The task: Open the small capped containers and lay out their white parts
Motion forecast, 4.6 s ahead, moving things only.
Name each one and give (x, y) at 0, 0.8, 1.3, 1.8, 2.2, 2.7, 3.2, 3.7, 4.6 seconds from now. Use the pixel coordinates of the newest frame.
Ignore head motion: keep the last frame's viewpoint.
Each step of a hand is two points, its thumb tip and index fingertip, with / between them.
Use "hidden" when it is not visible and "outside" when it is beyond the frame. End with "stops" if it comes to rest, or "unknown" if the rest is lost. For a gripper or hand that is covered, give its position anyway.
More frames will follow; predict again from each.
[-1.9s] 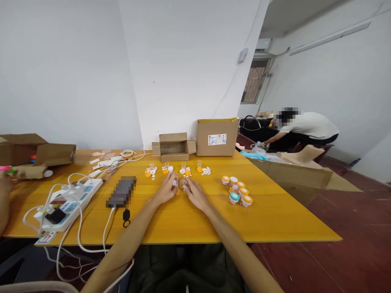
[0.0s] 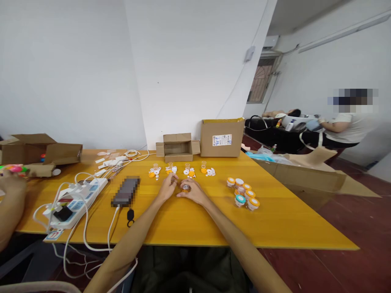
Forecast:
small clear container with orange cap and white parts: (185, 187) (196, 188) (197, 190) (198, 192) (200, 190) (200, 190) (201, 191) (204, 186) hidden
left hand: (175, 182)/(177, 180) (177, 183)/(179, 182) (176, 183)/(179, 182) (177, 183)/(180, 183) (177, 184)/(180, 184) stops
right hand: (176, 196)/(179, 191) (188, 191)/(190, 193) (188, 190)/(193, 193) (194, 192)/(194, 193) (198, 192)/(195, 191) (194, 190)/(195, 184) (192, 194)/(198, 184) (197, 188)/(196, 185) unknown

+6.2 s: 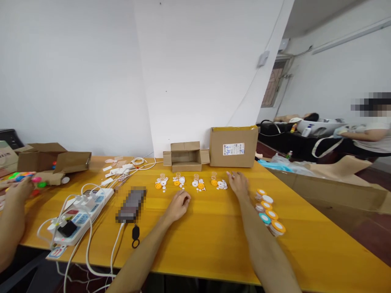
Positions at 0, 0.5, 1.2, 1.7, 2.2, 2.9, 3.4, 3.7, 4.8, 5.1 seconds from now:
small clear container with orange and white cap: (277, 229) (277, 229) (277, 229) (277, 229) (277, 229) (275, 224) (235, 235) (203, 212) (192, 200) (192, 199)
left hand: (186, 201)/(191, 202) (186, 200)/(191, 201) (186, 199)/(190, 201) (186, 199)/(191, 202) (186, 200)/(191, 202) (187, 201)/(192, 201) (187, 200)/(191, 202) (192, 195)/(192, 202) (195, 199)/(193, 203) (195, 199)/(193, 203)
right hand: (227, 171)/(229, 173) (240, 173)/(235, 174) (226, 196)/(228, 194) (225, 190)/(231, 186) (224, 210)/(227, 203) (262, 223)/(265, 209) (231, 235)/(229, 225) (203, 218)/(197, 207) unknown

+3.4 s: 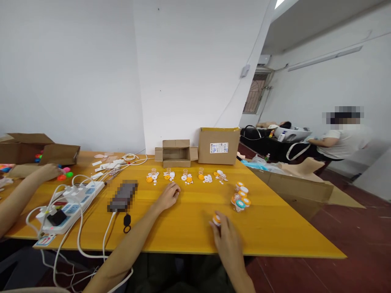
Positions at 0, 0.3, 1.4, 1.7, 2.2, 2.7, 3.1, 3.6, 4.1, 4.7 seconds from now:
small clear container with orange and white cap: (217, 220) (190, 202) (181, 191) (181, 191) (182, 192) (181, 191) (181, 191) (181, 191) (182, 191) (178, 188)
cluster of small containers with orange, white and teal caps: (241, 197) (241, 197) (240, 200) (239, 201) (241, 201) (243, 202) (247, 203) (249, 206) (251, 206) (254, 206)
left hand: (176, 193)/(180, 195) (181, 187)/(181, 194) (184, 191)/(181, 195) (184, 191)/(182, 195) (184, 192)/(182, 195) (184, 192)/(182, 195) (184, 192)/(182, 195) (184, 192)/(182, 195) (184, 193)/(182, 195) (180, 191)/(179, 189)
right hand: (214, 221)/(212, 214) (190, 208)/(185, 199) unknown

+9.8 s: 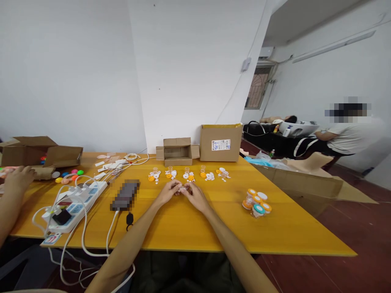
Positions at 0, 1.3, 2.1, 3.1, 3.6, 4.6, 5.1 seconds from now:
left hand: (183, 186)/(182, 188) (184, 187)/(182, 190) (184, 186)/(182, 189) (185, 188)/(182, 188) (187, 194)/(181, 189) stops
right hand: (181, 190)/(182, 191) (181, 193)/(182, 192) (180, 192)/(181, 190) (182, 190)/(184, 188) (183, 189)/(184, 186) (190, 186)/(188, 181) (183, 194)/(180, 194)

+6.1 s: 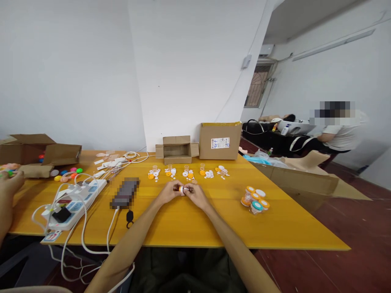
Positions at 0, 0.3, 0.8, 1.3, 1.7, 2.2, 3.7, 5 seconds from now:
left hand: (187, 195)/(184, 190) (188, 196)/(184, 191) (186, 195)/(183, 190) (185, 194)/(180, 187) (182, 192)/(179, 186) (183, 191)/(183, 186) stops

